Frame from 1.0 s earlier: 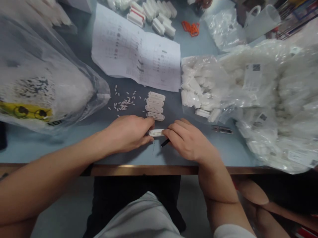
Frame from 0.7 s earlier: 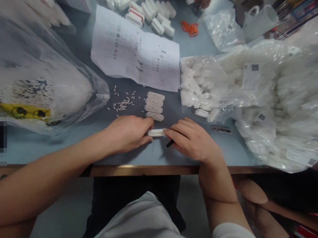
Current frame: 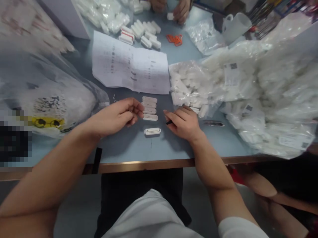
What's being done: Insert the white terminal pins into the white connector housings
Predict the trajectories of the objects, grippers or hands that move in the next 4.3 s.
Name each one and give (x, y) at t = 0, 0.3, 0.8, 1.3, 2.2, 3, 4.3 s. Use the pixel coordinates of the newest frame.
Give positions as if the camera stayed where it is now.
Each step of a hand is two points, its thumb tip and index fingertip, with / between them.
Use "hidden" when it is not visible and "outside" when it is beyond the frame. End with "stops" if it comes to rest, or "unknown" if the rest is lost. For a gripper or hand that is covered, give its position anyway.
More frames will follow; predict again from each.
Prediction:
thin black insertion tool: (169, 122) (166, 118) (165, 114) (164, 111) (165, 146) hidden hidden
left hand: (135, 116)/(143, 112) (133, 107)/(140, 102) (132, 93)/(131, 103) (131, 127)/(127, 126) (157, 145)/(153, 141) (151, 135)/(150, 129) (153, 136)/(151, 131)
right hand: (168, 119)/(164, 113) (165, 117)/(161, 112) (165, 115)/(162, 110) (160, 114)/(160, 108) (157, 145)/(154, 144) (163, 134)/(157, 132) (159, 138)/(154, 132)

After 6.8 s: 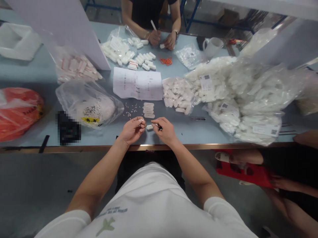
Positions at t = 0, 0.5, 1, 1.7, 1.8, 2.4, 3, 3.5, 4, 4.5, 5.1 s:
thin black insertion tool: (158, 126) (159, 126) (162, 125) hidden hidden hidden hidden (152, 130) (157, 127) hidden hidden
handful of small white terminal pins: (141, 126) (148, 126) hidden hidden hidden hidden hidden hidden hidden hidden hidden
left hand: (144, 121)/(143, 120) (151, 124)/(149, 125) (149, 124)/(147, 124) (146, 124)/(144, 124) stops
right hand: (154, 124)/(151, 122) (152, 125)/(151, 126) (158, 125)/(156, 126) (159, 128)/(156, 128) (158, 128)/(156, 128) (157, 128)/(155, 128) (158, 128)/(152, 125) (149, 127)/(146, 126) (154, 126)/(150, 124) (158, 127)/(156, 128) (155, 128)/(156, 129)

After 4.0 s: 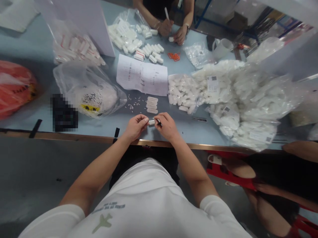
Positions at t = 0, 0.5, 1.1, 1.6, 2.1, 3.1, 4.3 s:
thin black insertion tool: (158, 122) hidden hidden hidden (167, 122) (163, 122) (151, 121)
left hand: (149, 119)/(147, 121) (148, 118)/(147, 120) (148, 118)/(146, 120) (148, 118)/(146, 120) (145, 116)/(145, 117) (144, 116)/(147, 112) (143, 114)/(148, 114)
right hand: (156, 121)/(152, 119) (159, 123)/(157, 123) (157, 123)/(157, 125) (161, 123)/(156, 118) (168, 121)/(161, 115) (161, 119)/(155, 114) (148, 120)/(146, 119)

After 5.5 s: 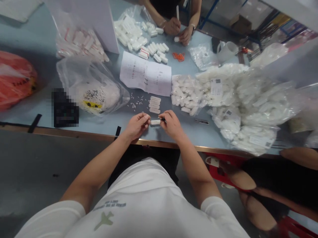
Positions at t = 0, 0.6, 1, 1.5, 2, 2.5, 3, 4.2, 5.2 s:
thin black insertion tool: (163, 120) hidden hidden hidden hidden hidden hidden (155, 120) (159, 122)
left hand: (150, 115)/(148, 119) (149, 115)/(148, 118) (149, 115)/(147, 118) (149, 115)/(147, 118) (149, 115)/(148, 118) (148, 114)/(147, 117) (140, 110)/(148, 111) (150, 117)/(151, 117) (152, 118)/(151, 122)
right hand: (162, 120)/(157, 117) (160, 123)/(158, 123) (158, 123)/(158, 125) (158, 123)/(158, 125) (158, 123)/(157, 124) (160, 127)/(155, 122) (160, 124)/(156, 121) (153, 118)/(152, 119) (154, 120)/(151, 120)

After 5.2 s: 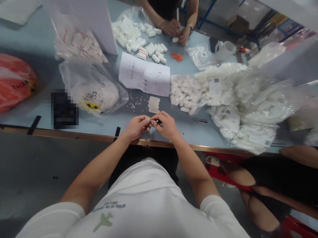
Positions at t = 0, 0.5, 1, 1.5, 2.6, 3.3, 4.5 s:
left hand: (151, 118)/(150, 123) (146, 113)/(145, 118) (145, 113)/(144, 118) (142, 112)/(145, 115) (139, 110)/(148, 111) (134, 108)/(143, 111) (135, 108)/(143, 111)

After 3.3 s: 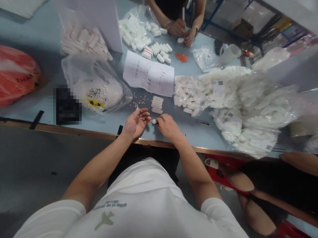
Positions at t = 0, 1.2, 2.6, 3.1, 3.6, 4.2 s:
left hand: (138, 107)/(146, 110) (139, 107)/(146, 110) (141, 109)/(152, 108) (143, 111)/(153, 108) (144, 110)/(153, 109) (153, 118)/(152, 118)
right hand: (158, 122)/(157, 122) (157, 122)/(157, 124) (147, 121)/(146, 122) (148, 122)/(147, 121) (150, 121)/(148, 120) (154, 120)/(152, 119)

